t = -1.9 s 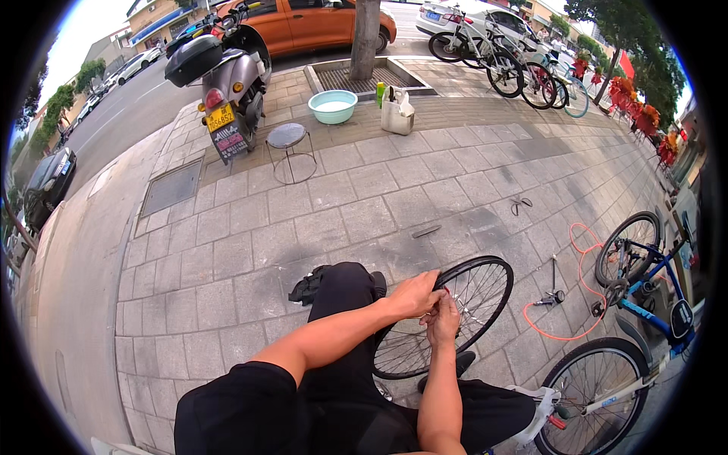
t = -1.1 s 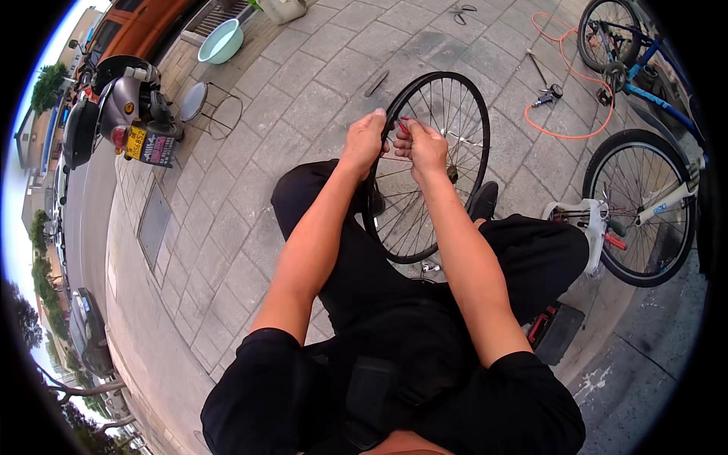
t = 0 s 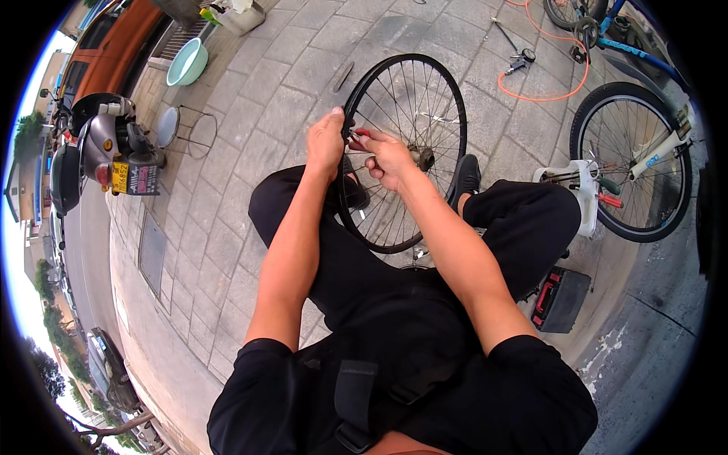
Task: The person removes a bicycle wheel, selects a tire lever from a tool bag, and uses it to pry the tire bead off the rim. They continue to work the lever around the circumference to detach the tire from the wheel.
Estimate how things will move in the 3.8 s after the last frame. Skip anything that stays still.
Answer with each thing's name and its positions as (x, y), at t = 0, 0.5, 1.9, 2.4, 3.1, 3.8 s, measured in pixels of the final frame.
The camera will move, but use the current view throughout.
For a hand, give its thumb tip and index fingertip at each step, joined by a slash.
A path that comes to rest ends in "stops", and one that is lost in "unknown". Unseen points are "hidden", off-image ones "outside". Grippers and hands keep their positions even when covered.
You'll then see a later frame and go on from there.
small red spoke wrench: (361, 134) (362, 139) hidden hidden hidden (381, 116)
left hand: (338, 109)/(352, 122) (345, 111)/(349, 120) (373, 137)/(357, 115) (371, 131)/(357, 123) (378, 140)/(364, 130) (367, 136)/(352, 114)
right hand: (365, 139)/(356, 133) (368, 130)/(356, 132) (381, 128)/(377, 140) (380, 132)/(373, 144) (385, 131)/(383, 143) (386, 111)/(379, 113)

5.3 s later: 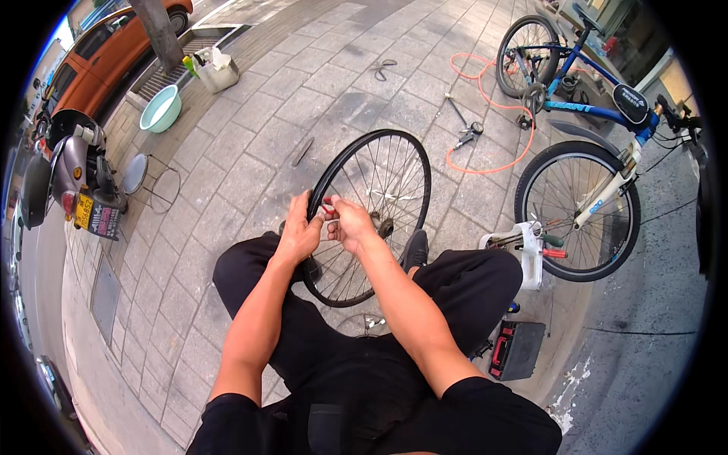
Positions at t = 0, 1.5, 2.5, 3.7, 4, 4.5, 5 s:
small red spoke wrench: (329, 208) hidden hidden (331, 210) (319, 213) (318, 211) (316, 217)
left hand: (316, 217)/(307, 192) (348, 209)/(334, 194) (330, 196)/(323, 194) (295, 176)/(303, 199) (295, 176)/(301, 203) (297, 177)/(302, 205) (307, 185)/(304, 203)
right hand: (332, 197)/(322, 202) (356, 195)/(350, 203) (332, 202)/(328, 194) (336, 210)/(338, 205) (329, 212)/(327, 203) (326, 213)/(323, 202) (320, 206)/(313, 205)

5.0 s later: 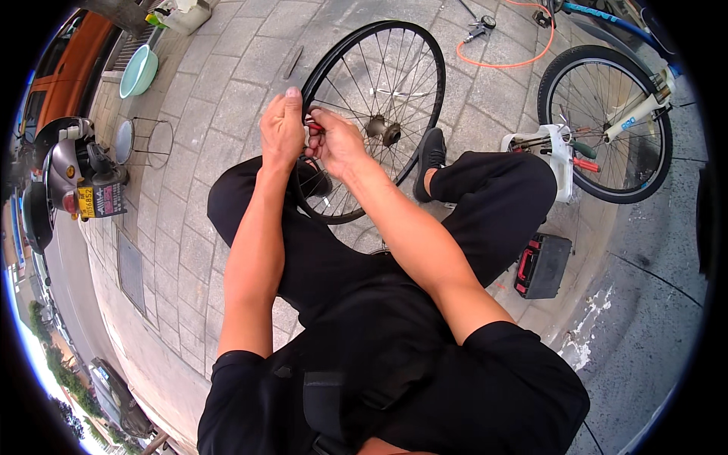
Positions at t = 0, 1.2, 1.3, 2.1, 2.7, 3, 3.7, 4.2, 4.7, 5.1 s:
black spoked bicycle wheel without tire: (370, 122) (378, 117) (376, 115) (372, 116) (371, 118) (371, 118) (385, 114) (391, 117) (379, 114) (379, 111)
small red spoke wrench: (313, 125) hidden hidden (327, 100) (319, 126) (320, 129) (319, 130) (322, 122) stops
left hand: (295, 91)/(296, 113) (323, 101)/(305, 87) (321, 101)/(304, 90) (294, 87)/(302, 110) (289, 88)/(306, 98) (290, 88)/(305, 102) (307, 89)/(307, 108) (332, 107)/(315, 91) (322, 121)/(307, 89) (318, 126)/(301, 91)
right hand: (316, 112)/(308, 113) (325, 94)/(319, 103) (327, 96)/(319, 106) (330, 102)/(332, 93) (327, 125)/(324, 118) (328, 126)/(325, 119) (332, 119)/(321, 118) (322, 114)/(318, 121) (330, 110)/(316, 113) (333, 116)/(325, 115)

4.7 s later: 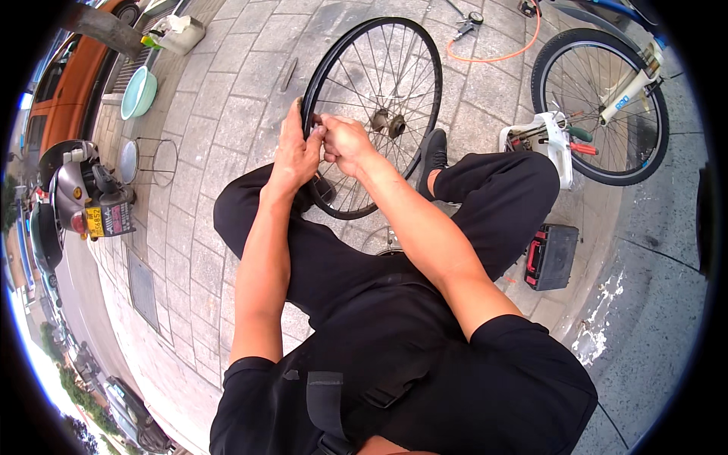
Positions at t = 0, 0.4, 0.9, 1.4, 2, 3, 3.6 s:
right hand: (324, 119)/(311, 122) (328, 124)/(320, 124) (332, 118)/(324, 117) (334, 122)/(330, 121) (327, 116)/(326, 122) stops

